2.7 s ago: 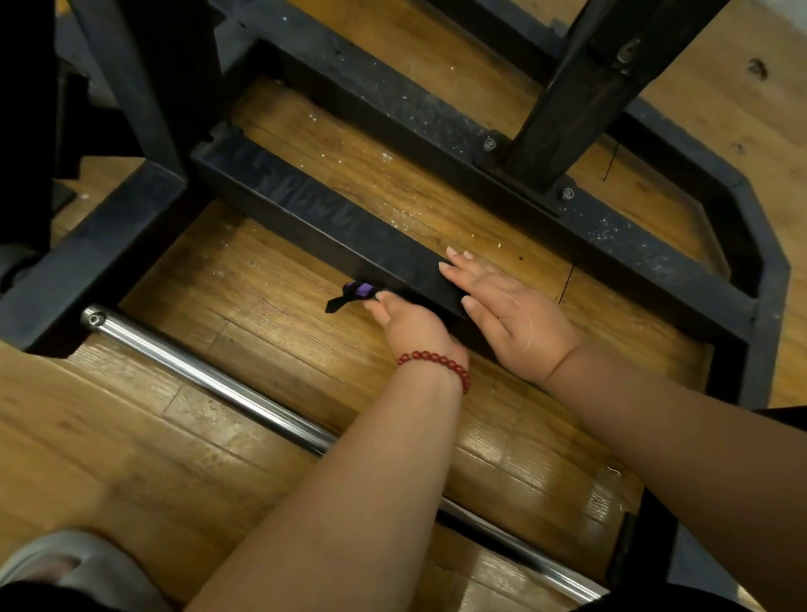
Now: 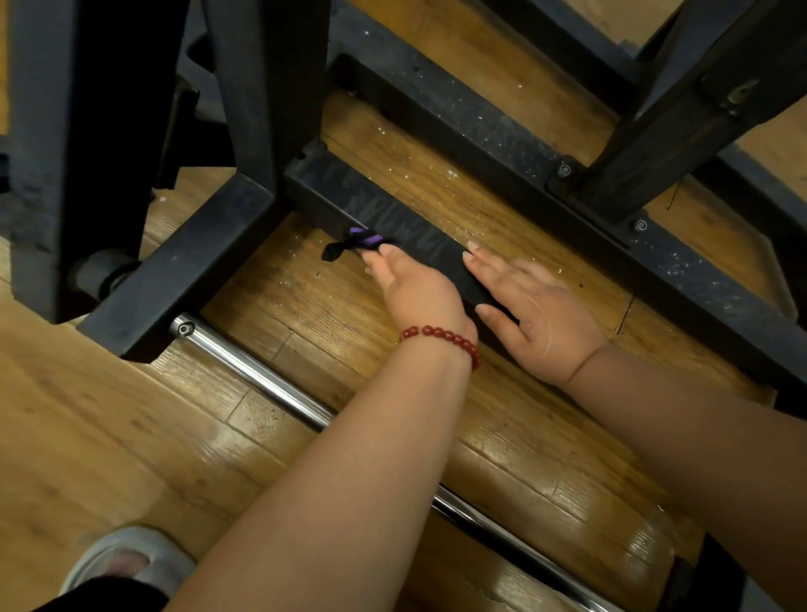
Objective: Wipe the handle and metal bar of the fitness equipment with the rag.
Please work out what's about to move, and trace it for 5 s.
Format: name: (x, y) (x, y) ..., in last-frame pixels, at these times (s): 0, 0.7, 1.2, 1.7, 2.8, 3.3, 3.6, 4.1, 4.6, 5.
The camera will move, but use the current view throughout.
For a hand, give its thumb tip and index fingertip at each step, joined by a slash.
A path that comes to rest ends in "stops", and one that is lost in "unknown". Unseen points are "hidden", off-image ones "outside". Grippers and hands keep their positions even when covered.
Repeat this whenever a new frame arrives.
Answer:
dark gray and purple rag: (358, 240) (324, 220) (301, 208) (327, 217) (397, 191) (445, 159) (454, 123) (461, 92) (485, 115) (471, 113)
right hand: (477, 302)/(462, 253) (437, 279)/(435, 224) (437, 278)/(433, 223) (436, 278)/(434, 220) (456, 250)/(449, 235) (513, 204)/(502, 181) (490, 121)/(497, 60) (475, 78)/(478, 69) (512, 89)/(506, 79) (491, 94)/(486, 84)

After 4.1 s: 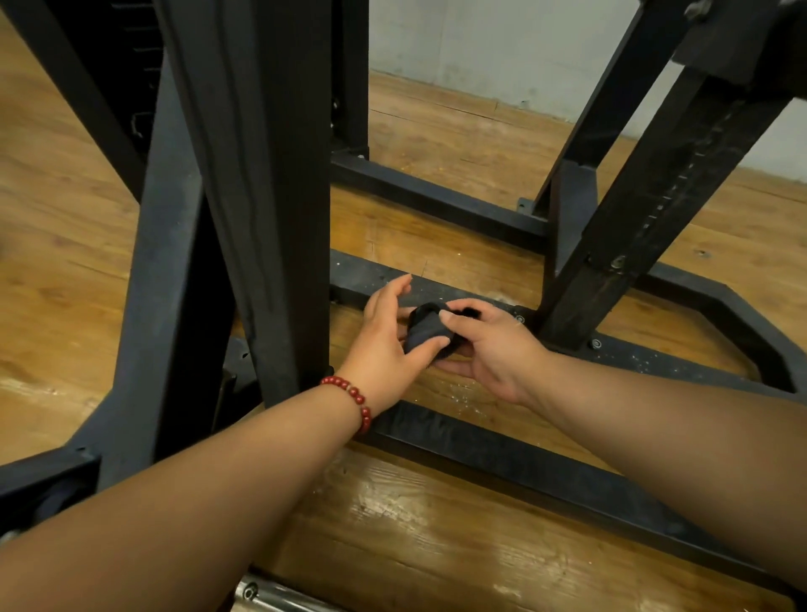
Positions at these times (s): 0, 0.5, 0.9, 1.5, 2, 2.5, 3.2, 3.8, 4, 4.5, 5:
dark gray and purple rag: (431, 327) (447, 311) (433, 302) (387, 279) (422, 301) (390, 288) (385, 291) (341, 274) (321, 268) (305, 264) (320, 267)
left hand: (442, 335)/(411, 272) (405, 345)/(396, 334) (402, 338)/(393, 330) (393, 331)/(382, 313) (393, 331)/(379, 308) (389, 332)/(373, 307) (385, 321)/(372, 300) (376, 311)/(361, 288) (374, 309)/(354, 281) stops
right hand: (438, 315)/(438, 307) (460, 289)/(454, 285) (444, 287)/(437, 279) (396, 282)/(374, 265) (439, 312)/(418, 293) (399, 292)/(382, 274) (391, 292)/(372, 275) (345, 273)/(323, 258) (326, 269)/(304, 254) (308, 260)/(283, 247) (323, 271)/(306, 249)

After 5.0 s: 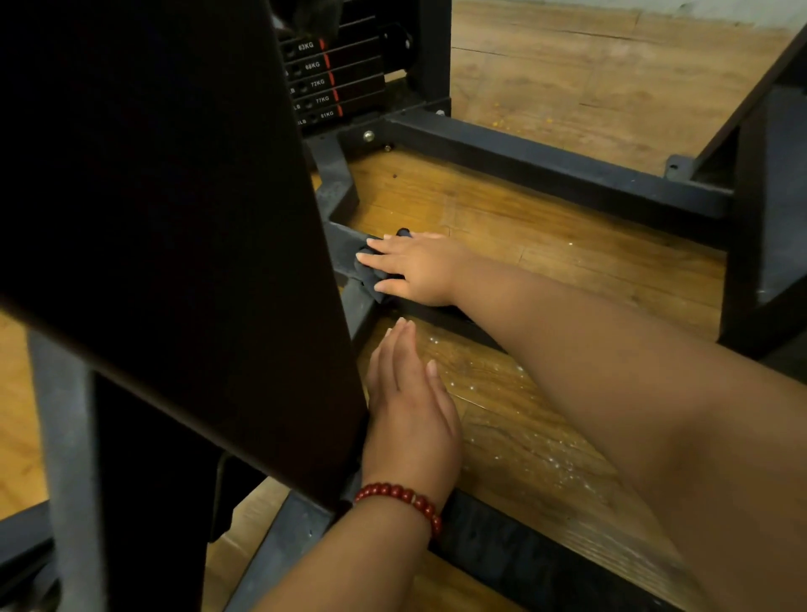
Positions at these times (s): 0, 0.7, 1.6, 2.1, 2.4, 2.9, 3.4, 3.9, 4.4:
dark gray and purple rag: (376, 271) (475, 303) (542, 318) (554, 324) (586, 325) (607, 330) (635, 352) (692, 490) outside
left hand: (433, 361)/(405, 308) (454, 367)/(436, 318) (470, 378)/(461, 338) (481, 382)/(472, 342) (482, 383)/(473, 343) (490, 390)/(484, 346) (498, 395)/(493, 349) (540, 467)/(542, 432) outside
right hand: (378, 278)/(358, 246) (475, 314)/(460, 279) (518, 335)/(535, 290) (545, 343)/(558, 296) (589, 319)/(622, 291) (596, 332)/(627, 298) (606, 375)/(619, 319) (762, 548)/(700, 469) outside

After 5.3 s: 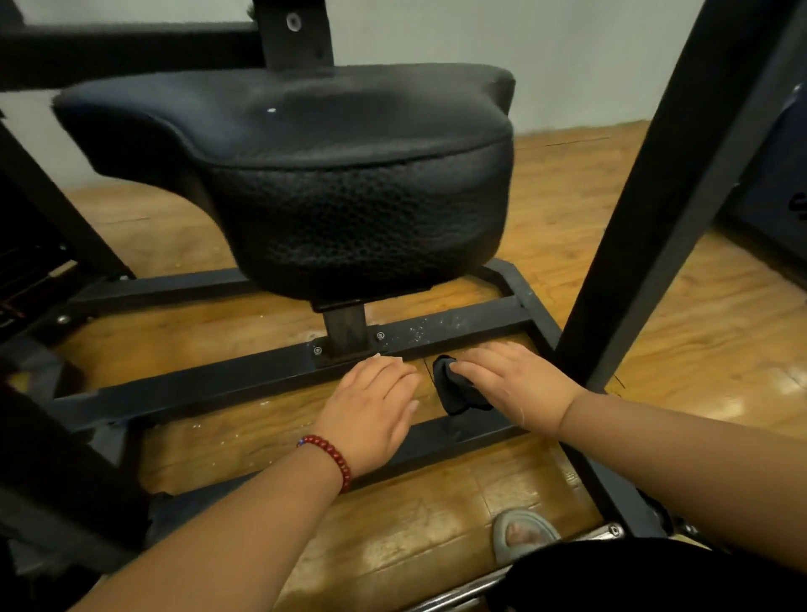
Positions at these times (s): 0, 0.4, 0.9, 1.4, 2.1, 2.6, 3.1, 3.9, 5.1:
dark gray and purple rag: (454, 387) (451, 377) (442, 350) (420, 311) (421, 313) (421, 312) (419, 314) (404, 322) (396, 312)
left hand: (412, 403)/(411, 386) (433, 380)/(426, 368) (430, 370)/(421, 359) (413, 377)/(402, 362) (398, 392)/(385, 386) (405, 382)/(391, 377) (404, 384)/(392, 379) (400, 383)/(390, 380) (397, 384)/(387, 383)
right hand: (487, 402)/(452, 361) (475, 398)/(452, 356) (460, 358)/(447, 331) (427, 330)/(409, 306) (416, 327)/(417, 305) (418, 336)/(409, 307) (415, 339)/(404, 310) (420, 345)/(396, 321) (401, 332)/(390, 309)

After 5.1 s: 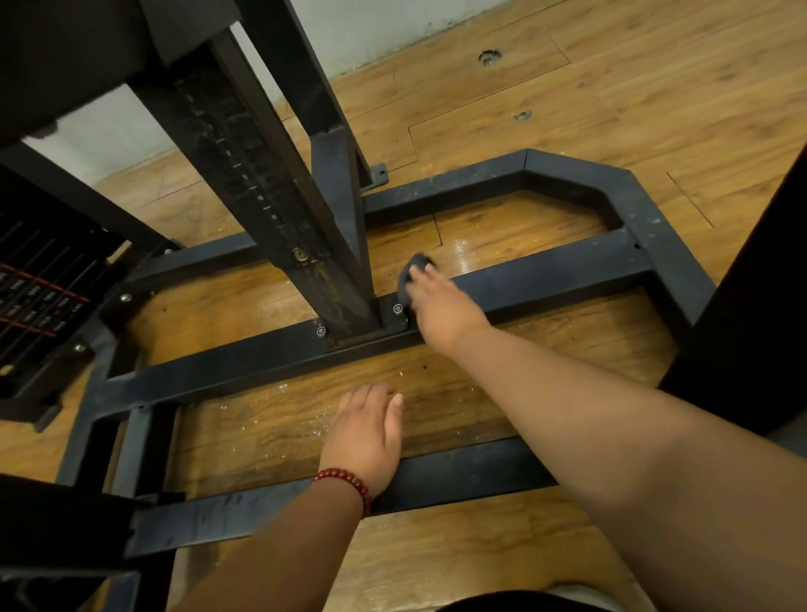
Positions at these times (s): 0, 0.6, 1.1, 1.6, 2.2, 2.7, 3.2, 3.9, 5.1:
dark gray and purple rag: (414, 276) (428, 294) (391, 314) (418, 286) (485, 269) (503, 274) (461, 325) (488, 520) hidden
left hand: (394, 393)/(393, 383) (391, 393)/(391, 385) (391, 392)/(391, 384) (391, 392)/(390, 383) (395, 389)/(394, 382) (395, 392)/(394, 381) (400, 400)/(400, 384) (395, 545)/(403, 497) unknown
right hand: (420, 305)/(407, 271) (436, 334)/(421, 297) (412, 340)/(381, 313) (427, 320)/(413, 287) (471, 310)/(467, 271) (471, 319)/(477, 279) (477, 334)/(458, 308) (529, 563)/(492, 495) unknown

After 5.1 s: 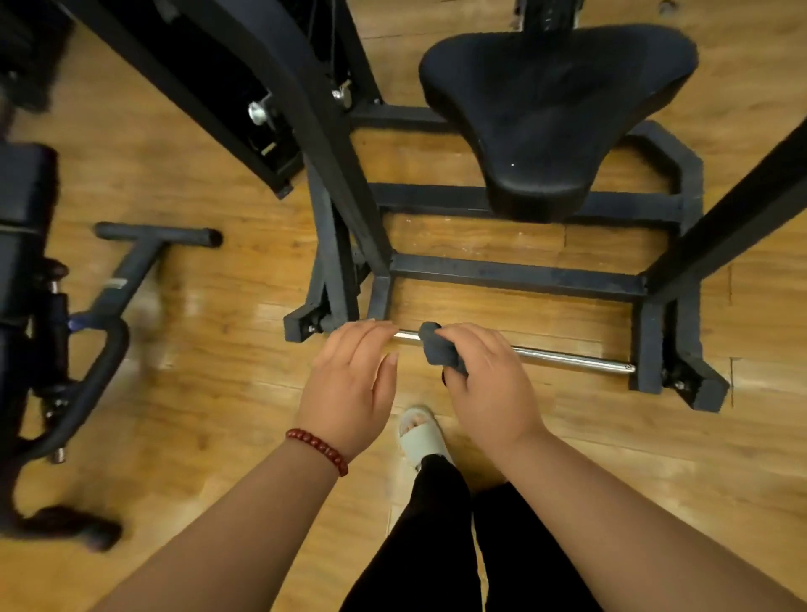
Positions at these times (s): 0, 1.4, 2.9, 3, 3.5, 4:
dark gray and purple rag: (439, 346) (208, 386) (299, 236) (293, 207) (304, 191) (300, 187)
left hand: (392, 351)/(393, 331) (195, 368)/(216, 367) (281, 239)/(288, 238) (280, 227)/(288, 222) (307, 233)/(317, 219) (309, 234)/(317, 218)
right hand: (451, 370)/(437, 334) (213, 360)/(215, 358) (299, 235)/(290, 218) (300, 215)/(287, 194) (309, 200)/(297, 170) (302, 196)/(292, 167)

